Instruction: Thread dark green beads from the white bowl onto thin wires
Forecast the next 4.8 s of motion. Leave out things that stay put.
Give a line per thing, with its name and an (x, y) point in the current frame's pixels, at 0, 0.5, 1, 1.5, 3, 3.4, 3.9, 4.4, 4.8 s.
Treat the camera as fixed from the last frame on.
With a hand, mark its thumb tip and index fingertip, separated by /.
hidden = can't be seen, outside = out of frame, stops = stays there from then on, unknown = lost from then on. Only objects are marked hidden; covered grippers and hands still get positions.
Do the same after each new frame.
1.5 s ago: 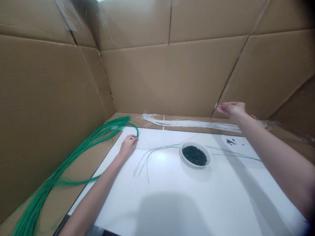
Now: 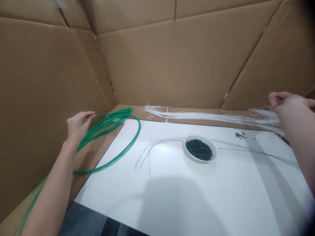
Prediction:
thin green wire: (182, 106) (210, 95) (265, 66) (198, 127) (292, 141) (286, 144) (280, 146) (241, 161) (242, 162)
thin white wire: hidden hidden (213, 113) (205, 129) (274, 111) (254, 108) (240, 108) (250, 119) (252, 120)
left hand: (93, 116)/(95, 114) (146, 94)/(145, 92) (183, 111)/(182, 109) (155, 139)/(146, 142) (207, 130)/(223, 117) (198, 114)/(197, 110) (198, 119)/(197, 120) (203, 129)/(203, 132) (205, 134)/(205, 137)

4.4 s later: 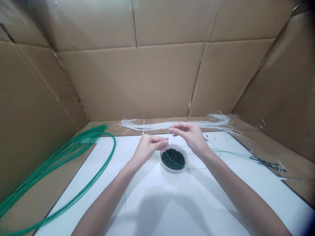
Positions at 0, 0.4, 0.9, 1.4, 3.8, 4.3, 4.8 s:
thin green wire: (199, 168) (200, 169) (201, 170) (187, 158) hidden hidden hidden
left hand: (169, 142)/(170, 145) (171, 146)/(172, 149) (173, 146)/(173, 138) (164, 137)/(164, 139) unknown
right hand: (169, 130)/(170, 131) (171, 130)/(171, 132) (170, 131)/(171, 131) (167, 134)/(168, 132) (204, 130)/(201, 133) (212, 125)/(207, 127) (210, 125)/(205, 128)

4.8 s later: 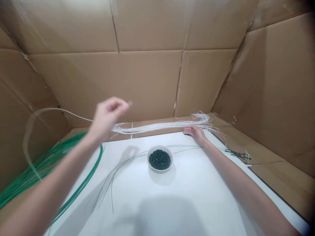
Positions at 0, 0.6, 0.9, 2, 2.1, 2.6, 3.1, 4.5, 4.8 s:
thin white wire: hidden (49, 187) (51, 187) (60, 181) stops
right hand: (192, 125)/(188, 127) (163, 165)/(157, 158) (161, 159)/(158, 161) (162, 154)/(159, 153) (162, 154)/(160, 153) (161, 155)/(160, 153) (162, 156)/(160, 154) (162, 156)/(160, 159) (161, 156)/(159, 158)

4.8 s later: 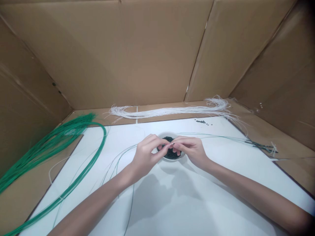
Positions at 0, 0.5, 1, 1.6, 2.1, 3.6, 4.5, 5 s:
left hand: (167, 147)/(170, 147) (167, 147)/(169, 148) (166, 144)/(168, 146) (166, 145)/(168, 147) (166, 146)/(168, 147) (170, 148)/(169, 147) (162, 140)/(162, 142) (163, 142)/(165, 143)
right hand: (173, 145)/(171, 148) (172, 146)/(172, 143) (172, 148)/(171, 143) (172, 147)/(169, 144) (174, 146)/(171, 143) (174, 146)/(174, 149) (177, 143)/(176, 139) (178, 145)/(178, 143)

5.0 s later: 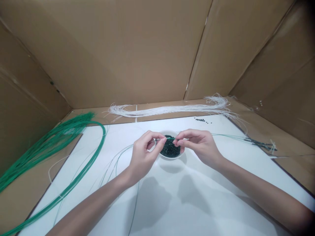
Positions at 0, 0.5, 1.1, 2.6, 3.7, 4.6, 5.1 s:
dark green bead: (175, 140) (175, 141) (174, 141) (172, 144) (168, 141) hidden hidden
left hand: (163, 140)/(164, 141) (165, 143)/(166, 144) (165, 144)/(167, 145) (167, 147)/(170, 148) (164, 143)/(164, 144) (158, 137)/(157, 139) (161, 139)/(162, 140)
right hand: (178, 143)/(177, 141) (177, 145)/(179, 142) (176, 144)/(177, 144) (175, 147)/(174, 147) (174, 144)/(173, 142) (168, 141)/(165, 142) (175, 137)/(172, 133)

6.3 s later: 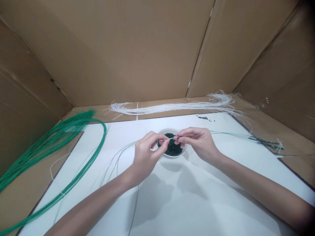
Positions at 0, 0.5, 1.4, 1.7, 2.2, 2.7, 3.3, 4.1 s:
right hand: (178, 141)/(178, 137) (178, 140)/(178, 136) (174, 145)/(174, 143) (179, 142)/(176, 136) (182, 139)/(180, 136) (181, 140)/(178, 139) (179, 141)/(177, 140) (178, 142)/(175, 143)

